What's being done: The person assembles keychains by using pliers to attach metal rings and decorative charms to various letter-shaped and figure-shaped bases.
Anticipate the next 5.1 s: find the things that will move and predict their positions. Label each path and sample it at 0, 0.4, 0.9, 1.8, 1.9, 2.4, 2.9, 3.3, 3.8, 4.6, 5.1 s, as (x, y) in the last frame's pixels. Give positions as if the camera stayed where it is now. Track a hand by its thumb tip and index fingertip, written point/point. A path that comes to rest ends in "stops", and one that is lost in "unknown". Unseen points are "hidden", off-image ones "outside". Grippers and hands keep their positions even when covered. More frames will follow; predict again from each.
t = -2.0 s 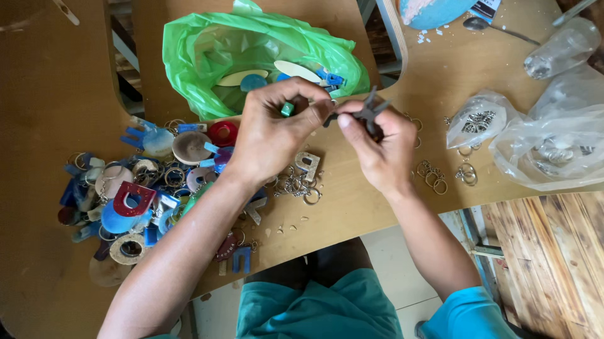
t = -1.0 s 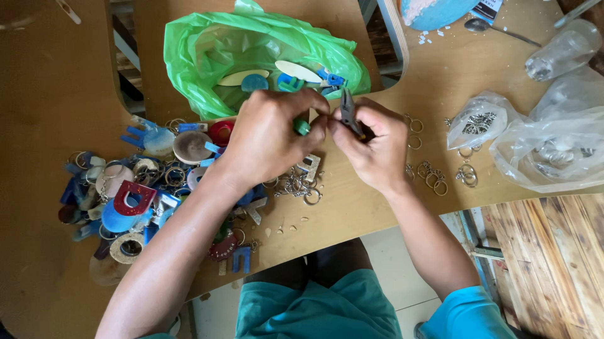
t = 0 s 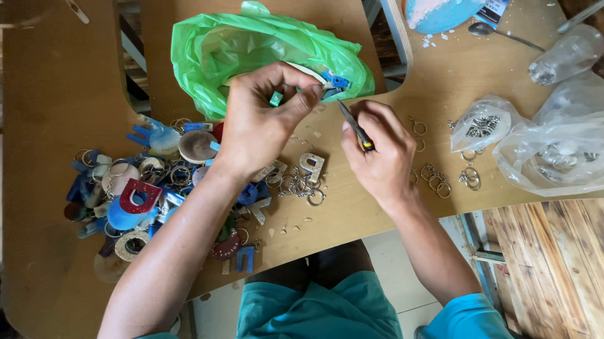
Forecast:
needle-nose pliers: (356, 127) (352, 128) (349, 126) (346, 134) (350, 139) (352, 154) (353, 154) (354, 154) (358, 144) (354, 139) (354, 136)
green resin letter J: (276, 98) (293, 110) (295, 113) (294, 121) (290, 109) (312, 133) (316, 139) (316, 137) (314, 126) (327, 139) (331, 138)
metal key ring with chain: (317, 105) (327, 119) (326, 122) (325, 128) (325, 129) (318, 153) (322, 155) (323, 156) (330, 137) hidden hidden
left hand: (320, 87)/(322, 84) (329, 102)/(333, 98) (328, 105)/(329, 102) (318, 123)/(318, 120) (308, 141)/(315, 115) (325, 142)/(346, 137) (327, 148)/(352, 141) (327, 148)/(351, 140) (326, 145)/(346, 124) (322, 126)/(330, 127) (330, 118)/(334, 118)
right hand: (350, 122)/(350, 119) (348, 120)/(346, 112) (350, 124)/(348, 113) (345, 129)/(344, 124) (348, 130)/(347, 127) (347, 143)/(344, 141) (347, 144)/(348, 137) (348, 144)/(348, 139) (350, 137)/(351, 133) (355, 131)/(353, 124) (356, 132)/(364, 151)

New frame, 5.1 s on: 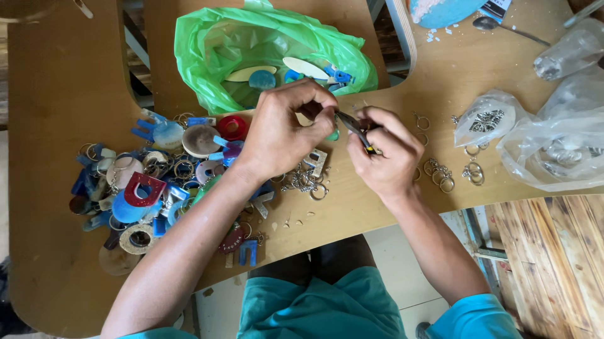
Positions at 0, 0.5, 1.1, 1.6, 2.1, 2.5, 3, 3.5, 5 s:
needle-nose pliers: (357, 131) (351, 120) (354, 121) (353, 120) (354, 121) (344, 58) (331, 55) (334, 54) (452, 27)
green resin letter J: (333, 133) (331, 120) (337, 122) (336, 125) (336, 123) (285, 119) (164, 194) (170, 198) (170, 198)
metal key ring with chain: hidden (331, 97) (336, 98) (334, 99) (335, 97) (258, 138) (173, 184) hidden hidden
left hand: (332, 112)/(336, 112) (326, 96)/(333, 94) (330, 99)/(339, 97) (330, 102)/(336, 102) (331, 102)/(335, 105) (276, 90)/(286, 95) (153, 169)/(168, 174) (147, 166)/(150, 171) (339, 80)/(340, 68)
right hand: (358, 127)/(366, 146) (358, 141)/(343, 123) (363, 143)/(348, 124) (366, 143)/(350, 128) (362, 141)/(345, 133) (347, 86)/(339, 54) (334, 78)/(322, 55) (334, 77)/(322, 55) (424, 50)/(421, 29)

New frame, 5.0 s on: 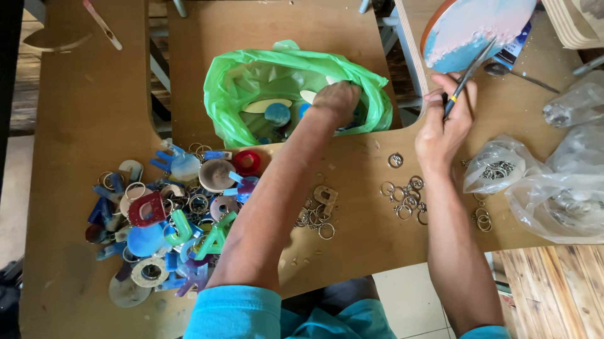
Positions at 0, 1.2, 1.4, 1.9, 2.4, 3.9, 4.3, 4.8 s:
needle-nose pliers: (464, 80) (416, 99) (353, 118) (302, 119) (302, 118) (330, 137) (330, 137) (340, 134)
blue and white resin letter: hidden (361, 91) (391, 78) hidden hidden (273, 150) (277, 148) (266, 167)
metal key ring with chain: hidden hidden hidden hidden hidden (318, 161) (320, 165) (308, 169)
left hand: (350, 111)/(351, 99) (353, 86)/(367, 75) (390, 59)/(405, 78) (475, 222)/(486, 219) (479, 215)/(486, 217) (315, 160)/(306, 157) (315, 156)/(310, 156) (287, 173)/(284, 157)
right hand: (436, 98)/(434, 79) (403, 105)/(392, 91) (352, 127)/(352, 111) (315, 141)/(314, 131) (312, 142)/(313, 130) (336, 176)/(316, 175) (322, 187)/(316, 177) (320, 171)/(322, 165)

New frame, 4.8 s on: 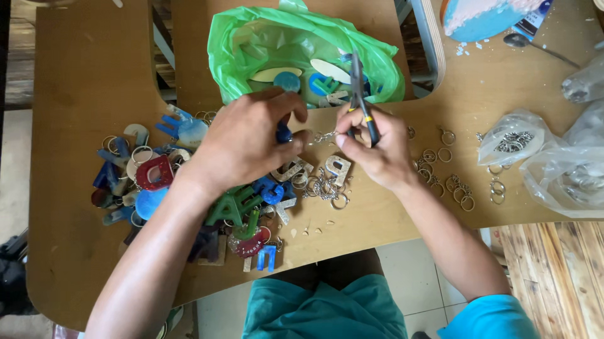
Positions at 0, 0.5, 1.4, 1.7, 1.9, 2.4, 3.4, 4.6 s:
needle-nose pliers: (361, 100) (351, 108) (334, 128) (333, 127) (335, 129) (332, 132) (341, 159) (324, 180)
blue and white resin letter: (284, 132) (312, 144) (268, 107) (269, 108) (268, 110) (271, 118) (271, 135) (283, 174)
metal key ring with chain: (327, 137) (322, 134) (311, 126) (310, 121) (308, 125) (307, 142) (304, 172) (298, 187)
left hand: (306, 138)/(303, 123) (326, 151)/(320, 144) (307, 107)/(304, 102) (306, 106)/(303, 102) (305, 109)/(303, 107) (289, 113)/(295, 104) (267, 83)/(289, 130) (293, 153)/(296, 165)
right hand: (338, 139)/(341, 133) (333, 145)/(334, 136) (342, 136)/(325, 131) (343, 137)/(328, 138) (345, 138)/(331, 142) (346, 142)/(337, 142) (349, 155)/(362, 165) (330, 178)/(338, 185)

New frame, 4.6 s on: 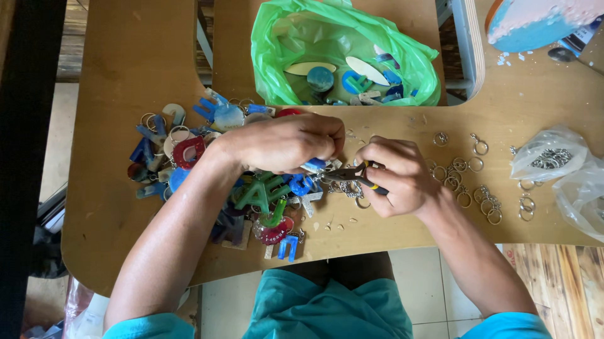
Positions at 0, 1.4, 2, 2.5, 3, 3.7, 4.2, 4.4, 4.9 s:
needle-nose pliers: (353, 176) (373, 135) (369, 128) (370, 129) (372, 142) (351, 135) (354, 132) (396, 118) (485, 90)
blue and white resin letter: (315, 165) (342, 130) (347, 136) (351, 143) (357, 142) (188, 164) hidden hidden hidden
metal key ring with chain: (326, 180) (342, 114) (350, 116) (356, 116) (277, 127) (178, 140) hidden hidden hidden
left hand: (328, 145)/(329, 157) (337, 115)/(338, 114) (340, 116)/(346, 115) (343, 121)/(349, 121) (351, 126)/(353, 127) (176, 150)/(178, 144) (191, 156)/(190, 150) (195, 142)/(190, 138) (350, 81)/(355, 82)
right hand: (360, 174)/(366, 182) (375, 134)/(389, 146) (367, 140)/(370, 123) (370, 138)/(370, 119) (377, 143)/(379, 148) (346, 150)/(331, 123) (346, 147)/(332, 120) (375, 129)/(367, 106) (466, 93)/(455, 78)

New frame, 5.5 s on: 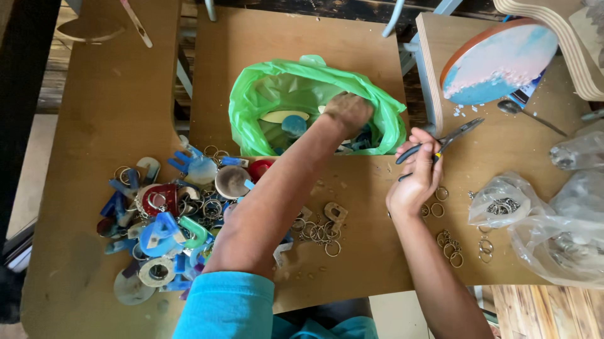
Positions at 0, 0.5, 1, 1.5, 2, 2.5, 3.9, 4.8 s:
needle-nose pliers: (444, 142) (440, 143) (436, 143) (424, 142) (408, 135) (391, 144) (391, 145) (381, 148)
blue glitter resin charm: hidden hidden hidden (385, 119) (483, 211) hidden hidden hidden
left hand: (358, 122)/(359, 118) (361, 126)/(358, 113) (382, 126)/(363, 121) (409, 134)/(392, 155) (490, 225)/(514, 213) (467, 253)/(474, 254) (455, 224)/(461, 216) (439, 227)/(451, 227)
right hand: (431, 146)/(419, 132) (424, 148)/(413, 133) (419, 149)/(407, 134) (406, 148)/(396, 135) (377, 148)/(375, 137) (373, 157)/(367, 144) (374, 158)/(365, 146) (365, 161)/(359, 146)

